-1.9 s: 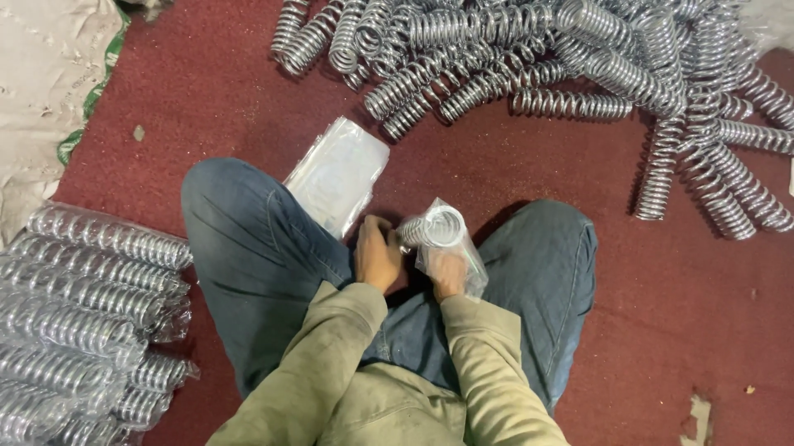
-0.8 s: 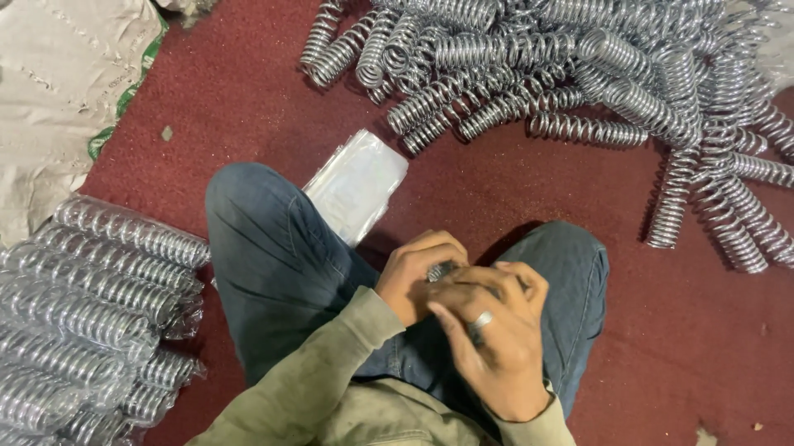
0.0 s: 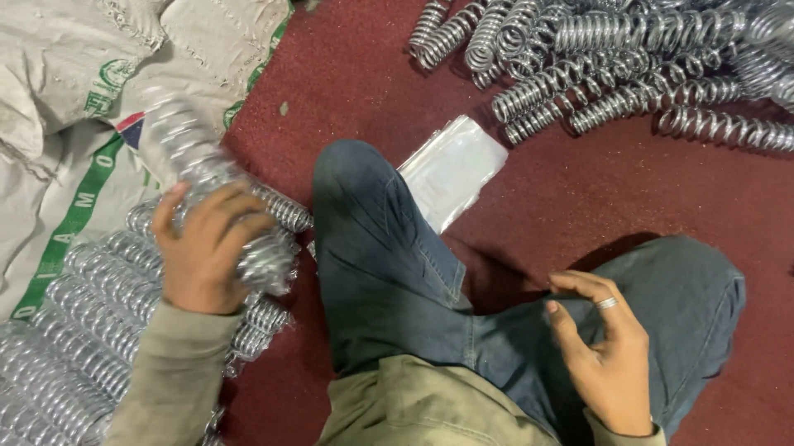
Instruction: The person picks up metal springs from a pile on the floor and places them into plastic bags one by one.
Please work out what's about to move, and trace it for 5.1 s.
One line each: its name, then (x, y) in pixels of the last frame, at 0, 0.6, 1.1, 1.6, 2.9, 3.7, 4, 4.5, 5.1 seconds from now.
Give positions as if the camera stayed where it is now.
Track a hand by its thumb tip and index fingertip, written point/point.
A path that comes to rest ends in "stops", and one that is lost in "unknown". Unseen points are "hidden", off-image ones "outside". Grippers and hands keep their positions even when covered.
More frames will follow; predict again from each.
chrome coil spring: (217, 188) (227, 218) stops
clear plastic bag: (217, 188) (227, 218) stops
chrome coil spring: (541, 88) (541, 88) (592, 114) (534, 214) (551, 201) (526, 212) (527, 214) (532, 231) (517, 270)
clear plastic bag: hidden hidden hidden (430, 150) (496, 303) (510, 227) (520, 212) (531, 229) (517, 270)
left hand: (299, 249)/(272, 221) (319, 273)/(291, 221) (413, 169)/(400, 164) (408, 149)/(409, 147) (507, 218)/(514, 239) (489, 220)/(487, 193) (521, 233)/(514, 203) (531, 278)/(525, 216) (533, 284)/(531, 254)
right hand: (552, 300)/(554, 282) (549, 147)/(556, 142) (574, 116)/(567, 128) (504, 230)/(525, 196) (557, 254)/(543, 264) (537, 226)/(544, 208) (517, 242)/(522, 235) (545, 234)/(535, 224) (530, 269)/(527, 233)

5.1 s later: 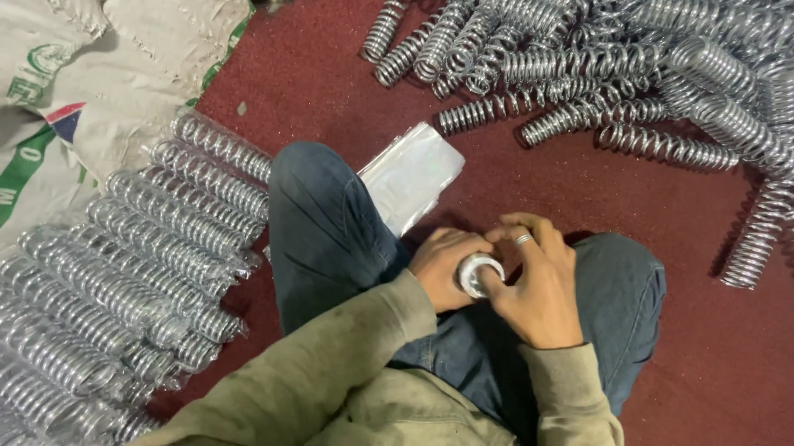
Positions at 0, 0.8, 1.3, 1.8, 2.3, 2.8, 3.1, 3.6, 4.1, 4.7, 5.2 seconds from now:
chrome coil spring: (479, 274) (214, 180) (185, 186) stops
clear plastic bag: (479, 274) (214, 180) (185, 186) stops
chrome coil spring: (567, 118) (567, 118) (610, 139) (613, 155) (502, 222) (491, 223) (494, 223) (494, 223) (493, 220) (496, 231) (486, 211)
clear plastic bag: hidden hidden (415, 179) (416, 175) (414, 175) (437, 214) (494, 312) (460, 340) (519, 266) (491, 225) (489, 206)
left hand: (494, 288)/(492, 258) (267, 199)/(255, 182) (371, 163)/(361, 166) (409, 163)/(381, 152) (383, 151)/(379, 152) (450, 185)/(450, 188) (468, 242)/(504, 264) (462, 246)/(468, 276) (485, 191)/(486, 205) (453, 235)/(456, 211) (486, 264)/(461, 215)
right hand: (491, 273)/(488, 238) (555, 138)/(562, 146) (613, 143)/(596, 160) (629, 175)/(592, 169) (463, 237)/(479, 208) (463, 234)/(531, 154) (555, 246)/(541, 262) (501, 279)/(500, 290) (516, 212)/(507, 223) (466, 244)/(485, 226) (444, 282)/(494, 234)

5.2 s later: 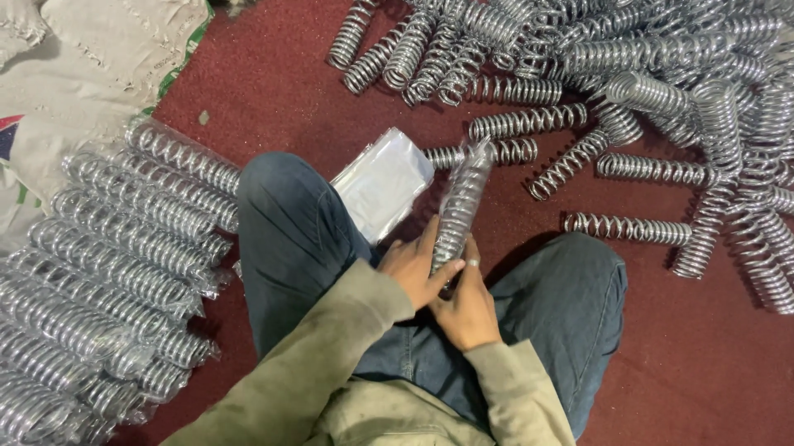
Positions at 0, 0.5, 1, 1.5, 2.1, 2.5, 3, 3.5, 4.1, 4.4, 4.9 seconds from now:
chrome coil spring: (458, 213) (463, 277) (443, 291) (128, 273) hidden hidden hidden hidden hidden hidden hidden
clear plastic bag: (460, 208) (463, 277) (443, 291) (129, 273) hidden hidden hidden hidden hidden hidden hidden
chrome coil spring: (481, 154) (481, 154) (481, 154) (481, 154) (488, 153) (487, 184) (473, 212) (478, 206) stops
clear plastic bag: hidden hidden hidden hidden (384, 183) (393, 178) (374, 128) (454, 309) (437, 304) (488, 259) (479, 209)
left hand: (460, 265)/(434, 218) (468, 284)/(483, 269) (458, 286)/(461, 271) (178, 300)/(142, 262) (328, 200)/(303, 179) (387, 181)/(356, 153) (354, 138)/(353, 135) (425, 230)/(454, 250) (454, 225)/(462, 236) (479, 184)/(477, 192) (439, 201)/(435, 205)
right hand: (420, 285)/(466, 235) (452, 294)/(458, 294) (454, 284)/(463, 259) (505, 277)/(511, 274) (527, 155)/(542, 151) (482, 194)/(501, 190) (470, 218)/(524, 189) (526, 217)/(511, 224) (490, 253)/(488, 252) (512, 185)/(508, 189) (467, 206)/(467, 199)

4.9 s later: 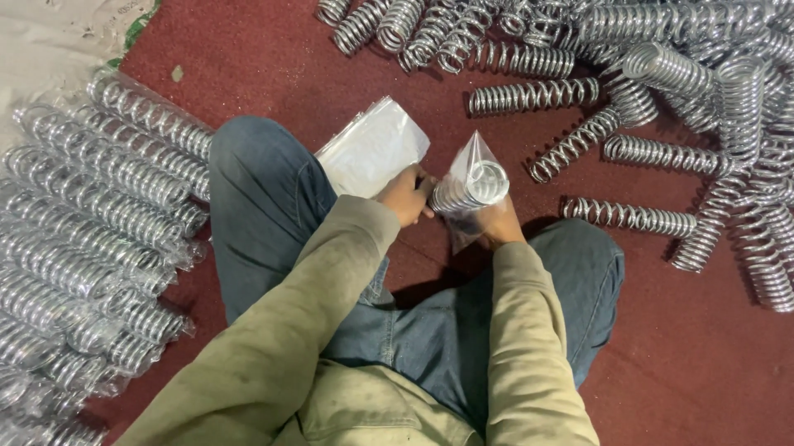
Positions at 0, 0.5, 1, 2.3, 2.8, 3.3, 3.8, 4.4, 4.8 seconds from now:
chrome coil spring: (471, 188) (466, 201) (436, 209) (150, 158) (99, 204) (99, 204) (99, 204) hidden hidden
clear plastic bag: (471, 190) (461, 192) (436, 209) (150, 159) (99, 204) (99, 204) (99, 204) hidden hidden
chrome coil spring: (573, 145) (573, 145) (573, 145) (573, 145) (573, 145) (533, 166) (450, 215) stops
clear plastic bag: hidden hidden hidden hidden (370, 159) (380, 156) (377, 149) (432, 282) (435, 360)
left hand: (430, 180)/(426, 184) (444, 220)/(443, 180) (442, 263)/(431, 197) (235, 207)/(223, 208) (232, 234)/(203, 190) (373, 144)/(352, 120) (344, 122)/(337, 123) (427, 267)/(408, 244) (446, 293)/(454, 280)
right hand: (460, 186)/(460, 178) (444, 234)/(451, 209) (441, 250)/(445, 208) (433, 293)/(441, 269) (483, 202)/(507, 177) (483, 197)/(511, 190) (454, 188)/(468, 200) (476, 240)/(481, 238) (482, 286)/(480, 292)

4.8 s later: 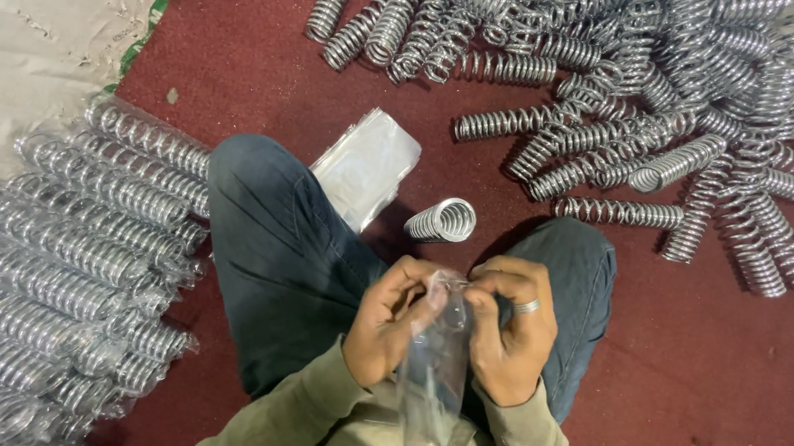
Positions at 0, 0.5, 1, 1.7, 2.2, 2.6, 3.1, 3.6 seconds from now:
chrome coil spring: (440, 222) (440, 222) (440, 217) (440, 232) (426, 224) (432, 224) (443, 259) (444, 234)
clear plastic bag: (434, 359) (441, 282) (437, 226) (437, 224) (428, 225) (434, 220) (440, 255) (446, 233)
left hand: (442, 294)/(450, 281) (437, 219)/(436, 227) (404, 205)/(405, 214) (424, 252)/(418, 213) (434, 300)/(417, 228) (435, 244)/(442, 262) (455, 302)/(438, 230) (445, 245)/(467, 226)
right hand: (477, 285)/(476, 291) (481, 227)/(479, 228) (437, 214)/(436, 206) (418, 259)/(432, 222) (442, 256)/(431, 237) (460, 248)/(476, 221) (471, 244)/(464, 238) (432, 262)/(451, 241)

